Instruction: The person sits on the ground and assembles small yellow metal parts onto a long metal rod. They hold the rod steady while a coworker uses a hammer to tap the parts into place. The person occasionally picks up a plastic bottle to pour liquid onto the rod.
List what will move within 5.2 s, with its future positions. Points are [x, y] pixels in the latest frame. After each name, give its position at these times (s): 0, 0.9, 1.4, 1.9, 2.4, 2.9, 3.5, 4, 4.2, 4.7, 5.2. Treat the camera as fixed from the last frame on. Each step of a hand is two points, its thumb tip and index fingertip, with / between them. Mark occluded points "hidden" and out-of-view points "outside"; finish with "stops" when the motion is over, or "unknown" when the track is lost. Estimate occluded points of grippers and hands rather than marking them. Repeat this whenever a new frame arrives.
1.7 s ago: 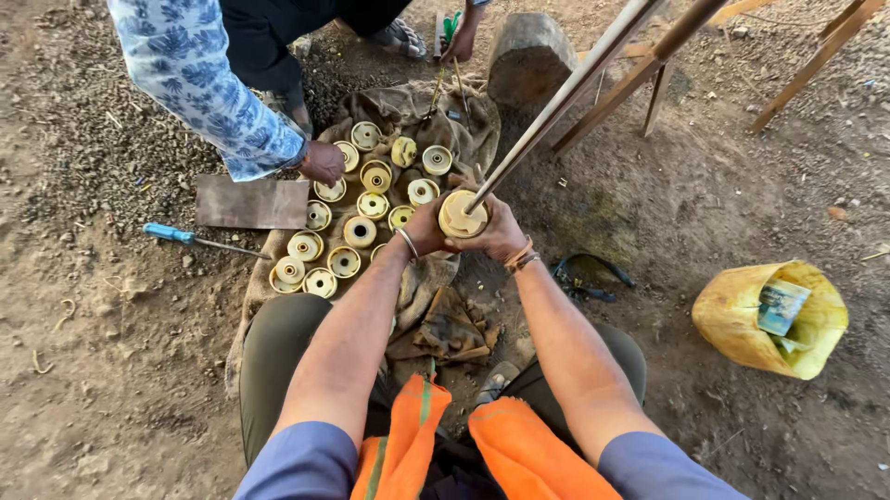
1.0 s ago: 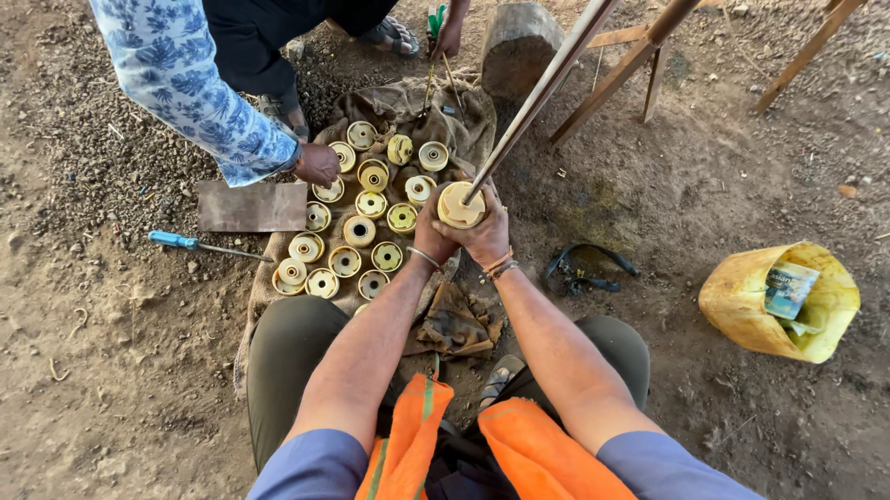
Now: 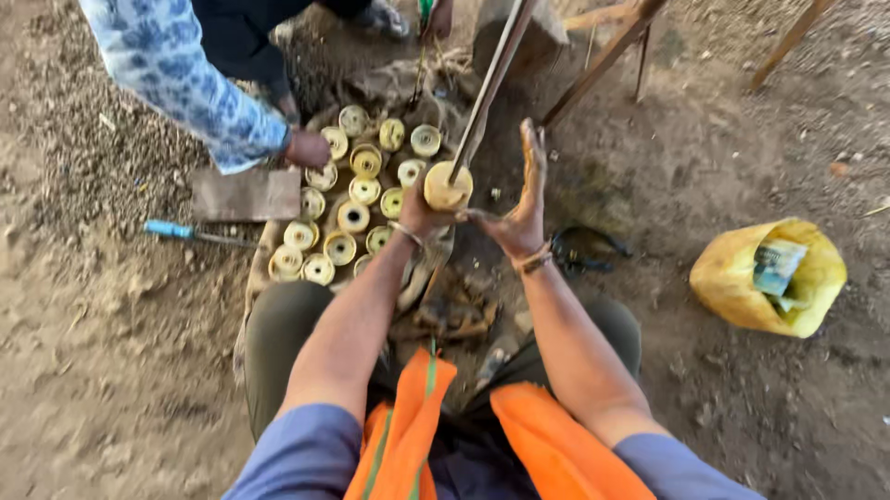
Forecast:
long metal rod with stacked yellow parts: [448, 186] [450, 189] [449, 191] [450, 171] [439, 162] [443, 157] [449, 165] [446, 166] stops
left hand: [470, 212]/[452, 166] [460, 220]/[448, 172] [463, 221]/[455, 170] [464, 201]/[439, 155] [464, 188]/[430, 146] [464, 184]/[432, 148] [469, 194]/[442, 152] [468, 196]/[447, 159] [466, 194]/[442, 156] [465, 197]/[439, 150] [468, 202]/[447, 161]
right hand: [464, 212]/[533, 128] [433, 225]/[445, 161] [426, 215]/[441, 166] [438, 202]/[483, 149] [571, 231]/[577, 219] [547, 257]/[554, 250] [533, 267]/[541, 260] [538, 263]/[546, 254] [551, 248]/[558, 242] [523, 289]/[533, 278] [586, 264]/[591, 238]

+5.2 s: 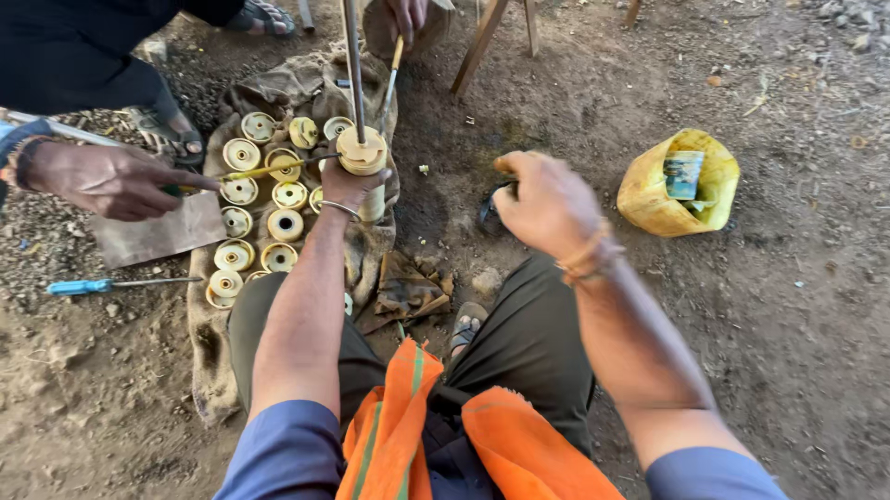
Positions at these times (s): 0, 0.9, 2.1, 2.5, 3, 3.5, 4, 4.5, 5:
long metal rod with stacked yellow parts: [362, 149] [360, 145] [364, 156] [366, 158] [365, 161] stops
left hand: [393, 173]/[362, 136] [377, 193]/[340, 151] [393, 180]/[353, 137] [395, 183]/[361, 141] [394, 185]/[359, 143] [396, 184]/[361, 140] [397, 183]/[362, 141] [396, 183]/[360, 140] [399, 190]/[365, 143]

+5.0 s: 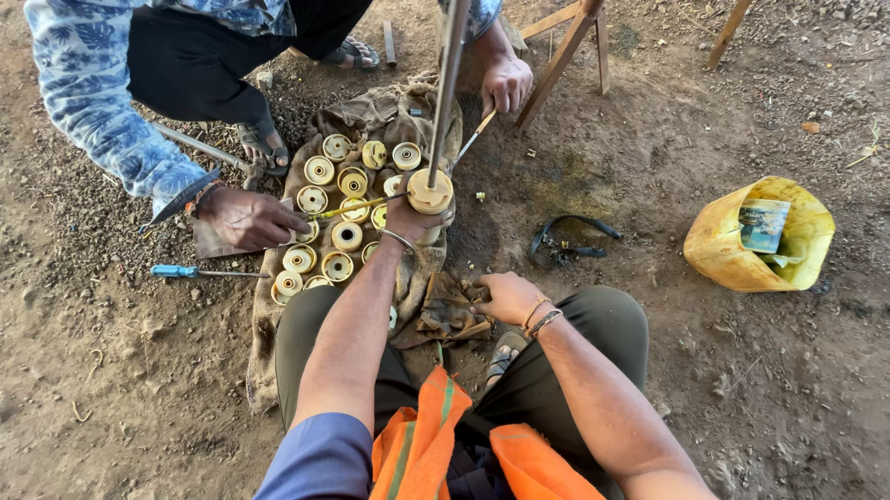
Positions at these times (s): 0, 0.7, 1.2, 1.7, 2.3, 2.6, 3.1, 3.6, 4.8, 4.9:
long metal rod with stacked yellow parts: [430, 190] [414, 181] [416, 179] [418, 186] [422, 184] [425, 185] [428, 185] [430, 187] [422, 177] [422, 176]
left hand: [453, 216]/[427, 171] [440, 204]/[415, 175] [441, 203]/[416, 172] [444, 210]/[423, 180] [446, 208]/[430, 180] [448, 209]/[430, 178] [451, 208]/[425, 170] [453, 211]/[428, 171] [445, 201]/[423, 171] [446, 201]/[424, 172]

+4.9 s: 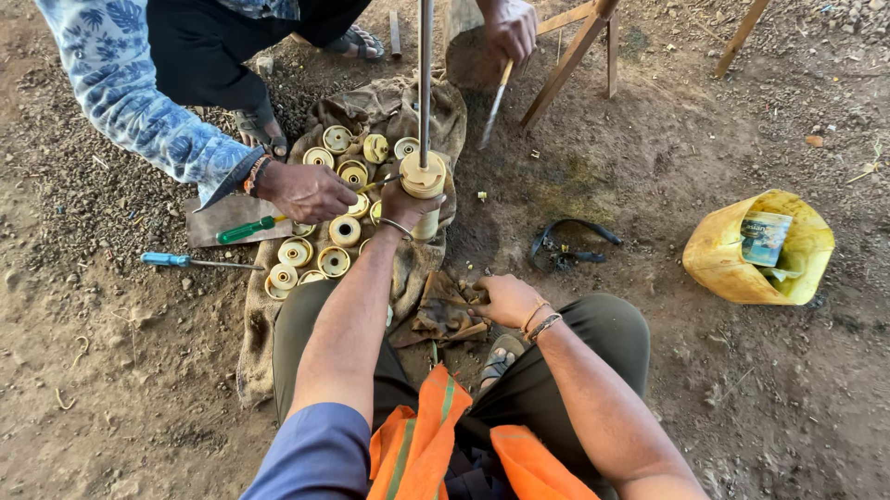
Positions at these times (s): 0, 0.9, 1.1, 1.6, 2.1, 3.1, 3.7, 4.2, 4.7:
left hand: [446, 199]/[425, 168] [445, 200]/[422, 167] [446, 201]/[422, 167] [445, 206]/[419, 174] [446, 204]/[428, 178] [448, 204]/[427, 172] [450, 206]/[432, 174] [454, 206]/[432, 171] [457, 209]/[437, 182]

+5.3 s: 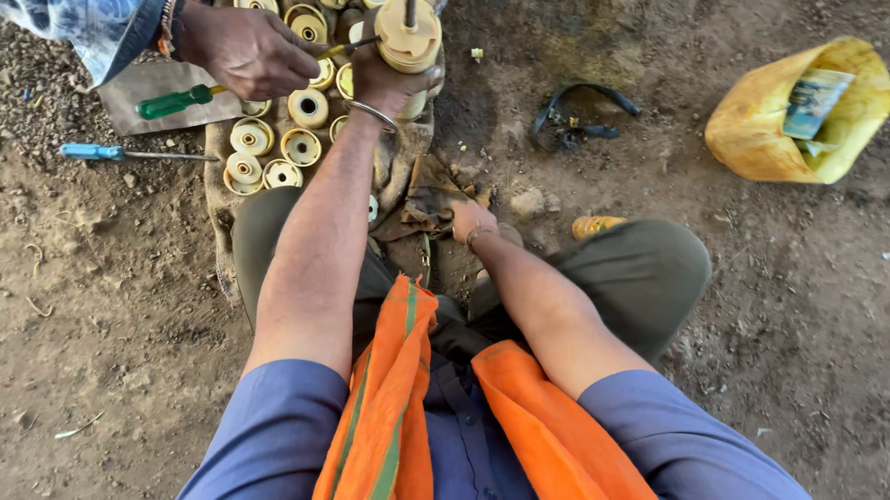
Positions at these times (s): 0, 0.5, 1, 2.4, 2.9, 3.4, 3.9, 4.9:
long metal rod with stacked yellow parts: [409, 33] [405, 26] [400, 25] [431, 29] [460, 67] [476, 94] [526, 106] [562, 121]
yellow plastic bottle: [598, 228] [598, 228] [598, 228] hidden hidden hidden hidden [660, 212]
dirty brown rag: [435, 199] [427, 208] [427, 205] [448, 214] stops
left hand: [444, 71]/[414, 24] [444, 61]/[408, 4] [439, 61]/[404, 8] [462, 62]/[403, 11] [487, 110]/[432, 23] [492, 123]/[486, 51] [515, 123]/[507, 71] [549, 144]/[552, 89]
right hand: [450, 221]/[445, 201] [440, 203]/[451, 196] [429, 210]/[436, 205] outside outside [793, 16]/[714, 81] [814, 161]/[806, 133] [640, 203]/[677, 193]

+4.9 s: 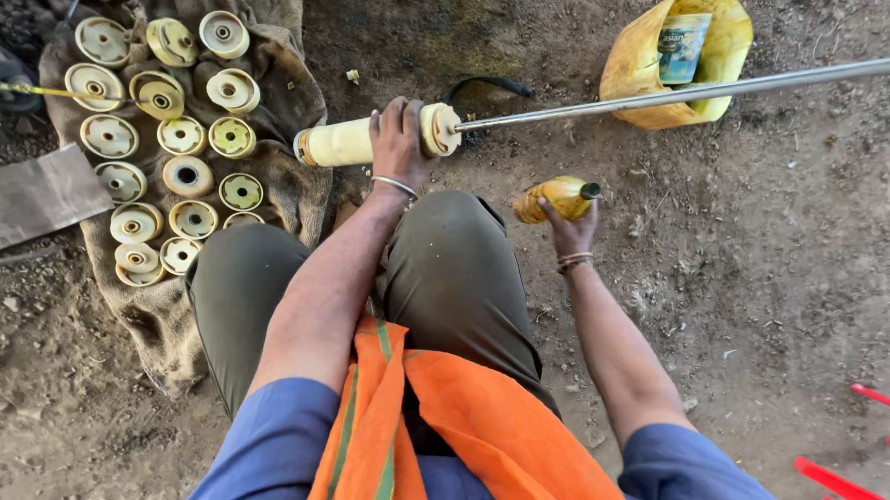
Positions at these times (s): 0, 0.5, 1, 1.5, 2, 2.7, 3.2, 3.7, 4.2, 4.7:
long metal rod with stacked yellow parts: [441, 129] [458, 123] [458, 122] [459, 126] [459, 125] [455, 124] [375, 66] [324, 52] [289, 57] [250, 39]
yellow plastic bottle: [553, 200] [574, 203] [551, 178] [557, 180] [561, 179] [542, 171] [523, 180] [492, 150] [534, 192] [544, 212]
left hand: [437, 153]/[418, 101] [447, 142]/[433, 94] [444, 141]/[431, 90] [442, 144]/[431, 93] [448, 148]/[432, 91] [446, 148]/[428, 93] [382, 118]/[351, 44] [331, 104]/[317, 31] [309, 110]/[264, 13] [293, 100]/[236, 24]
right hand: [537, 192]/[569, 172] [549, 201]/[590, 165] [522, 177]/[561, 138] [524, 178]/[566, 137] [526, 177]/[569, 137] [509, 172]/[549, 132] [498, 193]/[535, 153] [467, 170]/[503, 126] [498, 186]/[521, 171] [498, 233]/[511, 230]

